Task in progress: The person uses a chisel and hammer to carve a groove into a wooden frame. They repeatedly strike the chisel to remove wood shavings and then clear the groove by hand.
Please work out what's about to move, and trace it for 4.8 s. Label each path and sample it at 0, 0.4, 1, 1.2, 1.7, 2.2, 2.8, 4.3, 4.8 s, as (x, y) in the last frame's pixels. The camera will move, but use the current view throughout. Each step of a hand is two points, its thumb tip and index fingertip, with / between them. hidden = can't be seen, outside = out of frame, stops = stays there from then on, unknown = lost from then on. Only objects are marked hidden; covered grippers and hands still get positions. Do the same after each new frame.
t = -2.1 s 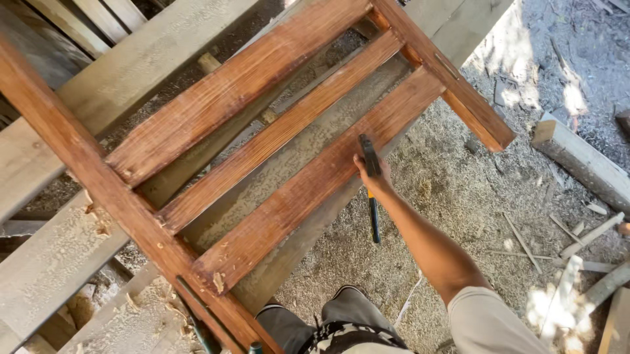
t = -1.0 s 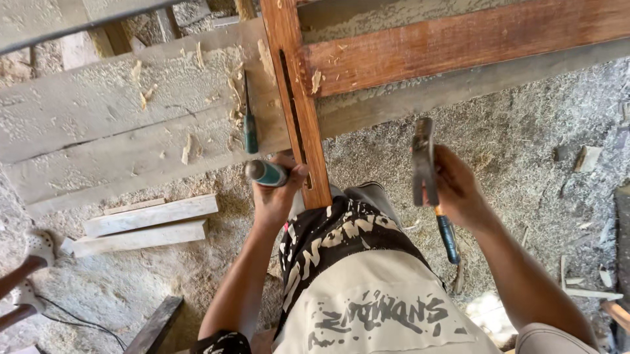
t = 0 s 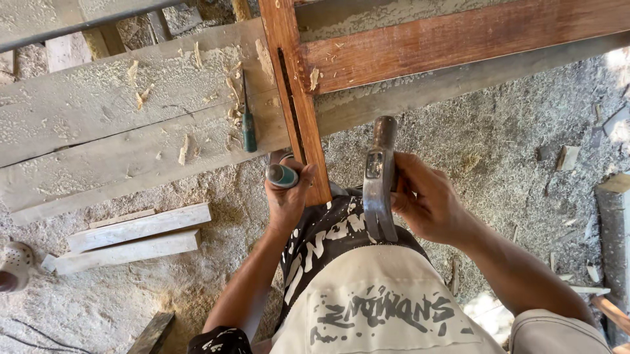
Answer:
claw hammer with black and yellow handle: (380, 182) (350, 193) (361, 226) (386, 204) (392, 152) (378, 110) (365, 117) (316, 72) (369, 61)
green-handled chisel with metal cap: (283, 176) (287, 198) (299, 201) (303, 201) (314, 204) (297, 149) (303, 156) (306, 141) (303, 149)
left hand: (313, 168)/(306, 177) (306, 179)/(304, 187) (318, 194)/(317, 187) (329, 198)/(320, 185) (330, 185)/(323, 184) (325, 149)/(317, 153) (325, 151)/(319, 160) (323, 150)/(320, 152) (321, 137)/(318, 150)
right hand: (394, 202)/(383, 171) (364, 210)/(359, 177) (306, 266)/(287, 214) (321, 251)/(305, 211) (407, 163)/(388, 116) (391, 119)/(380, 86) (387, 129)/(369, 95) (326, 76)/(317, 66) (376, 49)/(356, 49)

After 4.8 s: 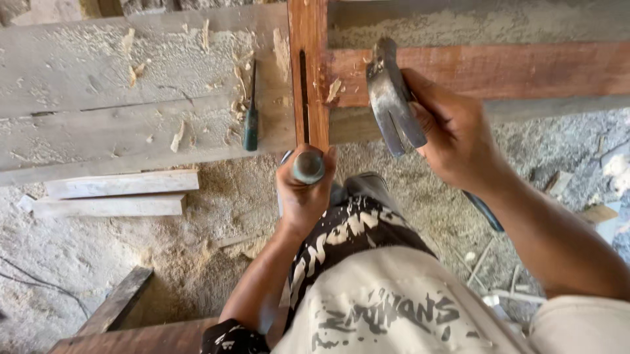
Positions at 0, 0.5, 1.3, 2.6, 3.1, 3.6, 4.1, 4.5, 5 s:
claw hammer with black and yellow handle: (402, 110) (370, 124) (342, 154) (390, 80) (424, 147) (407, 168) (387, 201) (368, 304) (392, 240)
green-handled chisel with metal cap: (308, 167) (285, 172) (298, 171) (292, 226) (268, 249) (275, 243) (280, 238) (300, 232) (295, 237)
left hand: (329, 157)/(324, 171) (309, 161)/(307, 174) (321, 165)/(320, 165) (317, 205)/(308, 216) (296, 215)/(289, 226) (301, 214)/(296, 224) (302, 209)/(298, 218) (322, 220)/(316, 221) (318, 196)/(316, 190)
right hand: (413, 106)/(389, 88) (384, 131)/(368, 95) (308, 167)/(285, 122) (386, 82)/(372, 77) (421, 145)/(403, 119) (420, 181)/(402, 143) (399, 209)/(372, 183) (327, 326)/(300, 299) (331, 279)/(310, 245)

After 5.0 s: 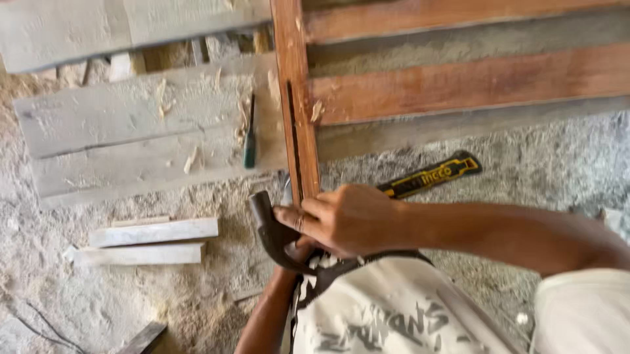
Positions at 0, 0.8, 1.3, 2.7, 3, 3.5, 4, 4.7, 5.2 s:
claw hammer with black and yellow handle: (349, 204) (358, 173) (379, 181) (361, 169) (367, 171) (355, 168) (326, 132) (301, 83) (326, 71)
green-handled chisel with metal cap: (284, 241) (278, 250) (274, 272) (239, 217) (245, 214) (280, 186) (294, 175) (309, 163) (293, 208)
left hand: (307, 204)/(307, 201) (299, 230)/(297, 236) (300, 242)/(298, 243) (263, 193)/(264, 200) (270, 191)/(269, 200) (302, 173)/(297, 184) (317, 175)/(313, 174) (322, 178)/(319, 174) (313, 191)/(304, 193)
right hand: (296, 247)/(270, 204) (372, 180)/(360, 151) (390, 188)/(386, 160) (368, 172)/(362, 150) (373, 173)/(369, 151) (364, 172)/(359, 147) (296, 135)/(276, 106) (308, 118)/(294, 111) (330, 76)/(321, 62)

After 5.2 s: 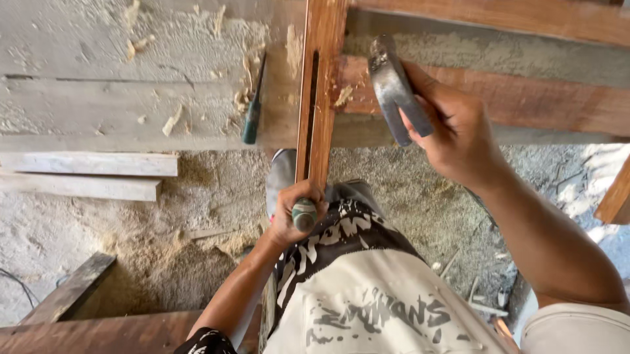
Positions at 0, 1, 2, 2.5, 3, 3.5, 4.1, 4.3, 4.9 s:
claw hammer with black and yellow handle: (399, 96) (401, 134) (337, 157) (396, 130) (331, 63) (319, 57) (395, 108) (305, 36) (318, 68)
green-handled chisel with metal cap: (304, 213) (304, 154) (304, 152) (305, 152) (310, 132) (307, 119) (313, 112) (314, 103) (309, 123)
left hand: (327, 198)/(319, 199) (327, 157)/(322, 160) (316, 156)/(311, 154) (328, 152)/(322, 152) (325, 156)/(320, 159) (329, 121)/(318, 115) (321, 106)/(311, 98) (322, 113)/(309, 112) (321, 135)/(311, 129)
right hand: (406, 109)/(391, 78) (410, 143)/(401, 102) (312, 166)/(298, 122) (316, 120)/(297, 76) (344, 84)/(335, 65) (329, 61)/(322, 41) (313, 83)/(310, 70) (311, 53)/(310, 43) (345, 64)/(332, 57)

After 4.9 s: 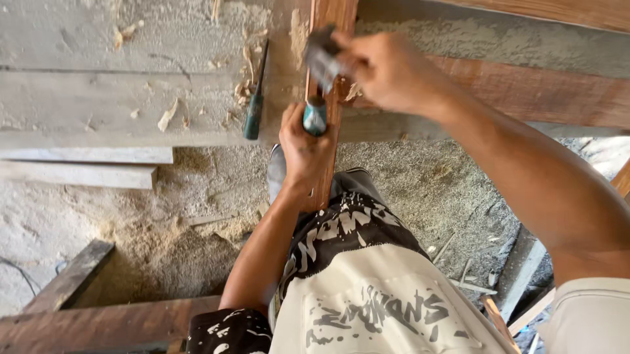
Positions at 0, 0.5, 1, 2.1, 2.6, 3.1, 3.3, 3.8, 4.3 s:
claw hammer with black and yellow handle: (327, 59) (453, 170) (460, 216) (453, 232) (442, 249) (441, 253) (426, 265) (426, 334) (448, 281)
green-handled chisel with metal cap: (315, 118) (275, 210) (309, 200) (268, 220) (283, 247) (300, 239) (319, 232) (315, 225) (312, 217)
left hand: (327, 131)/(317, 124) (290, 201)/(287, 199) (324, 207)/(308, 194) (289, 217)/(283, 213) (306, 231)/(297, 231) (322, 228)/(316, 229) (335, 229)/(331, 229) (334, 227)/(334, 209) (331, 211)/(330, 211)
right hand: (357, 56)/(342, 47) (425, 126)/(419, 128) (450, 189)/(438, 173) (441, 225)/(429, 198) (423, 262)/(422, 237) (423, 264)/(421, 238) (431, 278)/(418, 250) (386, 338)/(389, 316) (456, 291)/(457, 263)

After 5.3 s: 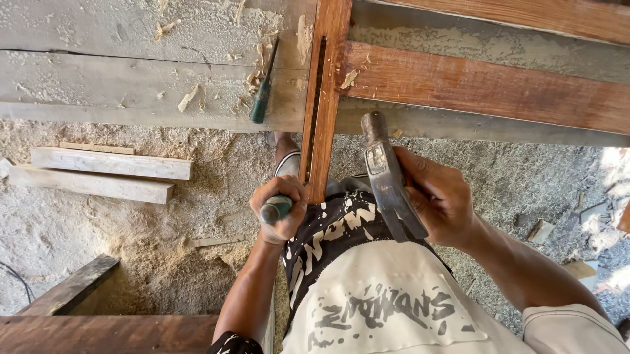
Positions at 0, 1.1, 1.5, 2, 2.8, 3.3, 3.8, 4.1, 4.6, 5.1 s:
claw hammer with black and yellow handle: (392, 182) (386, 201) (417, 144) (442, 161) (354, 180) (332, 181) (354, 180) (353, 142) (443, 84) (425, 62)
green-handled chisel with metal cap: (278, 207) (279, 172) (279, 160) (258, 155) (276, 176) (284, 179) (276, 167) (271, 160) (275, 118) (329, 101)
left hand: (299, 200)/(292, 199) (312, 196)/(310, 186) (295, 159)/(293, 155) (284, 159)/(268, 143) (295, 177)/(282, 164) (303, 177)/(291, 166) (338, 184)/(320, 163) (296, 163)/(285, 152) (279, 134)/(273, 126) (325, 130)/(323, 104)
right hand: (404, 190)/(398, 149) (304, 235)/(283, 187) (430, 156)/(421, 126) (438, 157)/(437, 122) (371, 191)/(363, 151) (351, 195)/(342, 148) (318, 210)/(298, 157) (368, 157)/(356, 131) (394, 91)/(398, 70) (366, 108)/(375, 50)

